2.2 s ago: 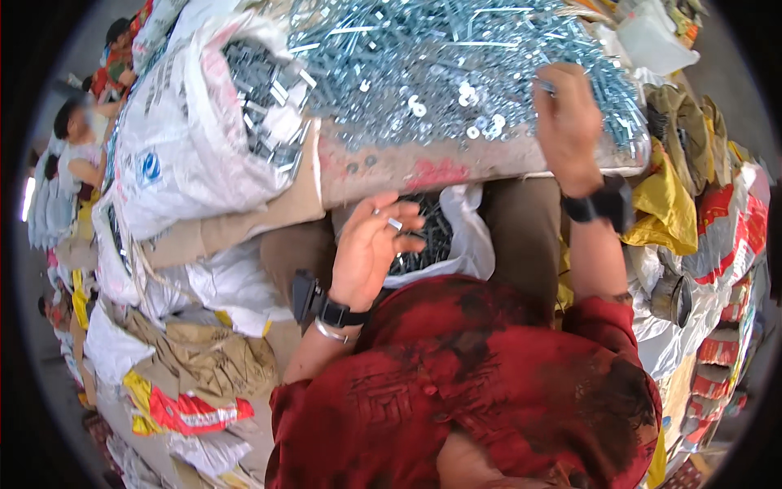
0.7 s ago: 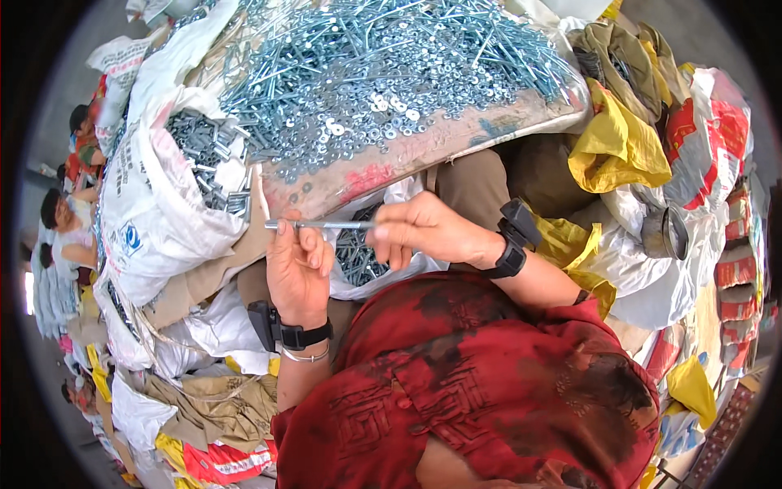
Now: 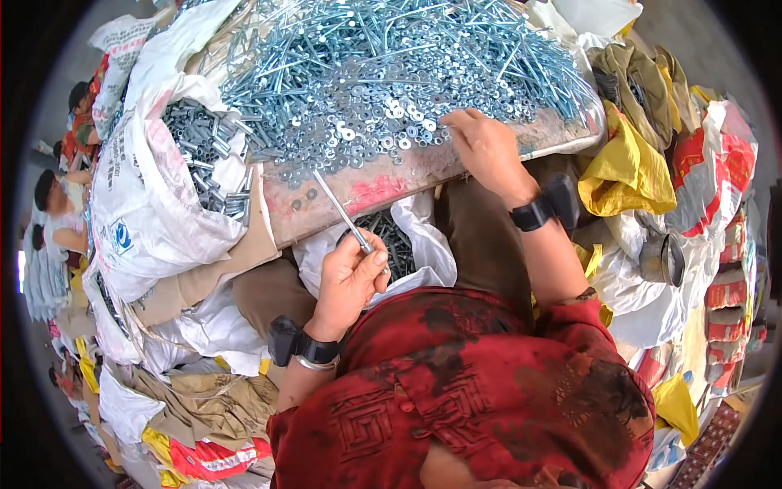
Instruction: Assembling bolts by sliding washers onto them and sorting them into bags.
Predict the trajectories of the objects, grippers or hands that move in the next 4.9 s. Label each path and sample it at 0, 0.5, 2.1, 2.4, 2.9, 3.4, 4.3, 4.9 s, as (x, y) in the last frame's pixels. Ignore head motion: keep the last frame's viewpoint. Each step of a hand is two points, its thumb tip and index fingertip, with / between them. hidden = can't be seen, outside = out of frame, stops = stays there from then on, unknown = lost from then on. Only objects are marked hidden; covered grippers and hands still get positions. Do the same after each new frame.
long silver bolt: (342, 213) (351, 218) (372, 230) (398, 239) (400, 256) (384, 210) (416, 238) (393, 232)
short metal sleeve: (362, 241) (368, 248) (363, 259) (368, 255) (377, 248) (386, 241) (410, 269) hidden
small flat washer: hidden hidden hidden (424, 211) (415, 248) hidden hidden hidden
left hand: (383, 250)/(383, 252) (377, 240)/(380, 253) (375, 267)/(363, 270) (386, 274)/(368, 275) (389, 271)/(374, 271) (398, 255)/(395, 261) (424, 285)/(420, 292) (385, 274)/(373, 267)
right hand: (456, 130)/(451, 123) (462, 130)/(461, 126) (422, 184)/(426, 181) (430, 211)/(435, 214) (427, 228)/(416, 231) (502, 120)/(512, 111) (433, 196)/(427, 187) (391, 254)/(381, 241)

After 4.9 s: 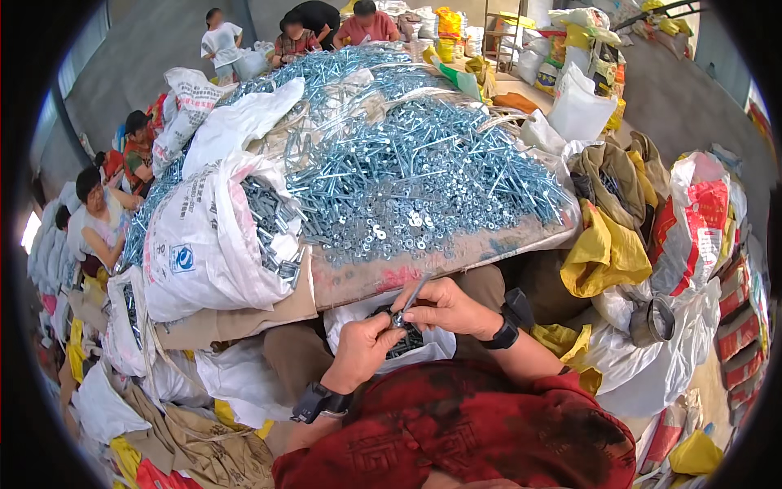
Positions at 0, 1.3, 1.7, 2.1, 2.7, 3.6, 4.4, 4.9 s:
long silver bolt: hidden hidden hidden hidden hidden (448, 205) (462, 266) (442, 292)
handful of metal sleeves: hidden hidden hidden hidden hidden hidden (366, 306) (391, 327)
left hand: (400, 334)/(392, 328) (397, 333)/(388, 329) (338, 300)/(331, 293) (294, 271)/(295, 267) (296, 229)/(291, 230) (298, 253)/(291, 251) (371, 301)/(378, 298) (408, 331)/(408, 328)
right hand: (407, 314)/(401, 305) (390, 307)/(409, 314) (410, 286)/(418, 282) (425, 271)/(429, 270) (418, 205)/(421, 203) (438, 216)/(442, 207) (494, 241)/(485, 240) (483, 264)/(470, 261)

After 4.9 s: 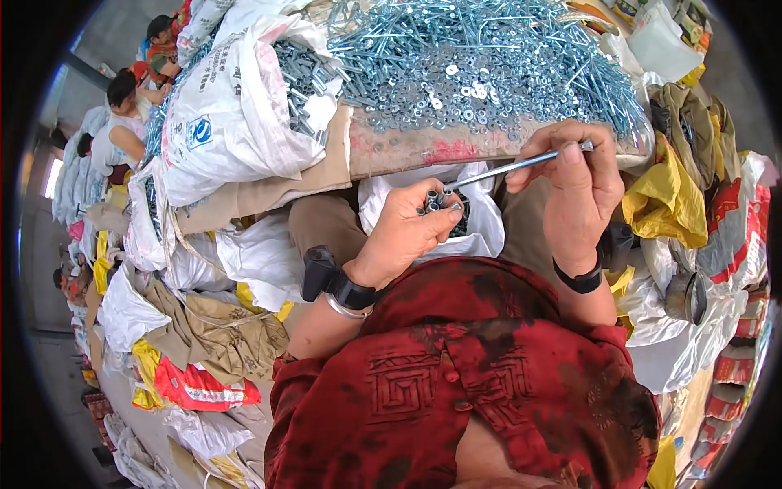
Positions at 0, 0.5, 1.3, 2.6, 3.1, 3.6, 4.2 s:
long silver bolt: (516, 166) (490, 168) (402, 153) (428, 168) (463, 195) (458, 161) (480, 173)
handful of metal sleeves: (437, 203) (435, 202) (410, 183) (413, 203) (424, 200) (435, 197) (451, 207)
left hand: (458, 211)/(458, 208) (455, 213)/(455, 198) (412, 166)/(420, 170) (431, 207)/(428, 206) (442, 218)/(439, 205) (458, 204)/(454, 202) (472, 218)/(469, 217)
right hand: (573, 143)/(557, 136) (530, 130)/(518, 130) (422, 193)/(444, 199) (507, 139)/(511, 136) (504, 160)/(501, 170) (556, 124)/(562, 123) (503, 126)/(493, 132)

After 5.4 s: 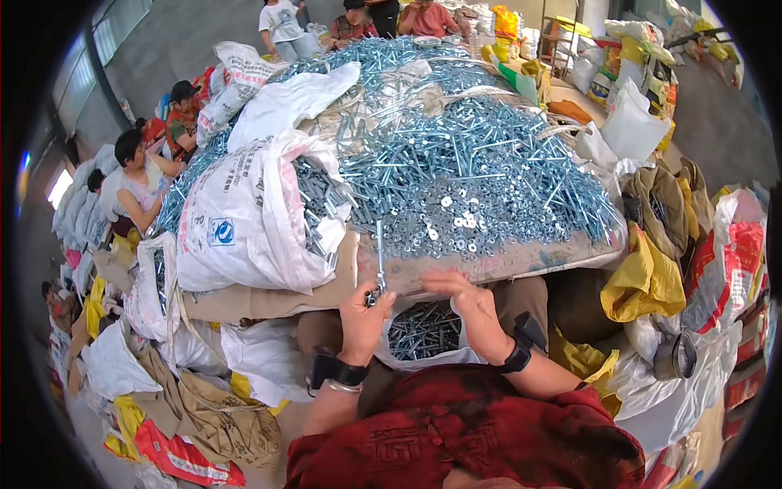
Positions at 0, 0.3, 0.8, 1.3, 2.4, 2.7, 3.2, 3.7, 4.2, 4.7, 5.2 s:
long silver bolt: (380, 257) (434, 277) (468, 303) (455, 338) hidden hidden hidden hidden hidden hidden hidden
handful of metal sleeves: (373, 296) (409, 316) (435, 332) (417, 337) (399, 309) (404, 319) (416, 337) (395, 309) (398, 308) (414, 316) (431, 325)
long silver bolt: hidden hidden hidden hidden hidden (455, 287) (459, 342) (428, 310) (420, 307) (424, 299) (429, 292)
left hand: (411, 304)/(404, 301) (431, 318)/(424, 316) (452, 338)/(443, 331) (441, 357)/(439, 349) (393, 295)/(409, 290) (402, 303)/(417, 293) (432, 343)/(441, 335) (382, 284)/(396, 293) (382, 281)/(402, 301) (414, 290)/(431, 285) (437, 311)/(439, 315)
right hand: (453, 301)/(423, 289) (469, 276)/(452, 280) (456, 294)/(457, 301) (447, 341)/(463, 338) (476, 237)/(481, 233) (474, 306)/(471, 294) (487, 341)/(484, 338) (425, 302)/(435, 277) (423, 292)/(428, 287) (403, 315)/(415, 277) (493, 254)/(497, 251)

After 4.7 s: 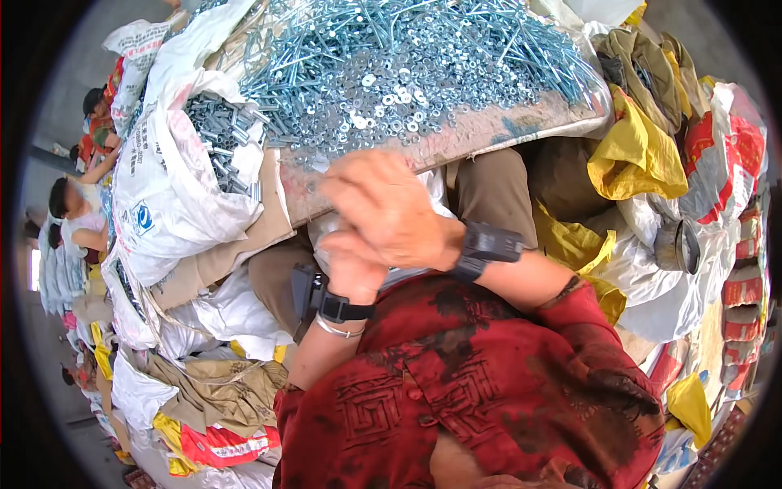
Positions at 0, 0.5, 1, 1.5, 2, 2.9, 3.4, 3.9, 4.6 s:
handful of metal sleeves: (357, 230) (378, 236) (373, 238) (369, 242) (371, 236) (373, 224) (375, 228) (392, 236) (388, 236)
long silver bolt: (363, 207) (367, 195) (372, 201) (373, 207) (412, 212) (385, 181) (382, 186) (407, 196) (419, 194)
left hand: (349, 199)/(368, 186) (382, 218)/(387, 222) (383, 221)/(388, 226) (385, 233)/(384, 235) (405, 250)/(395, 244) (393, 223)/(392, 227) (390, 218)/(391, 223) (410, 241)/(408, 244) (408, 238)/(401, 229)
right hand: (329, 241)/(328, 189) (447, 130)/(451, 126) (450, 134)/(450, 129) (442, 126)/(443, 122) (431, 167)/(421, 172) (437, 131)/(440, 124) (440, 125)/(441, 121) (423, 159)/(411, 161) (411, 213)/(398, 208)

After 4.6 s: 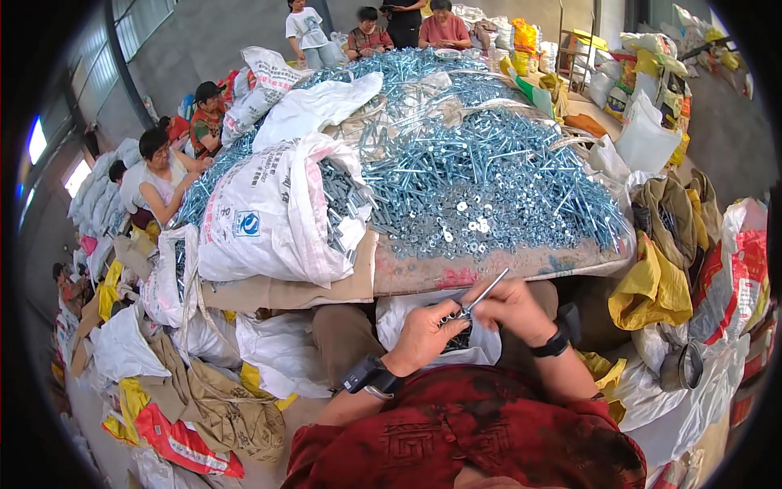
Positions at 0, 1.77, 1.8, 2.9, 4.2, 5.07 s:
handful of metal sleeves: (451, 320) (402, 323) (402, 323) (420, 316) hidden (435, 328)
long silver bolt: hidden hidden hidden hidden (444, 305) (429, 294)
left hand: (465, 324)/(461, 318) (418, 311)/(425, 313) (410, 303)/(420, 308) (415, 293)/(432, 287) (451, 314)/(457, 319) (443, 310)/(445, 316)
right hand: (475, 305)/(466, 300) (475, 276)/(481, 278) (484, 259)/(490, 261) (552, 203)/(556, 202) (430, 318)/(433, 289) (495, 252)/(498, 250)

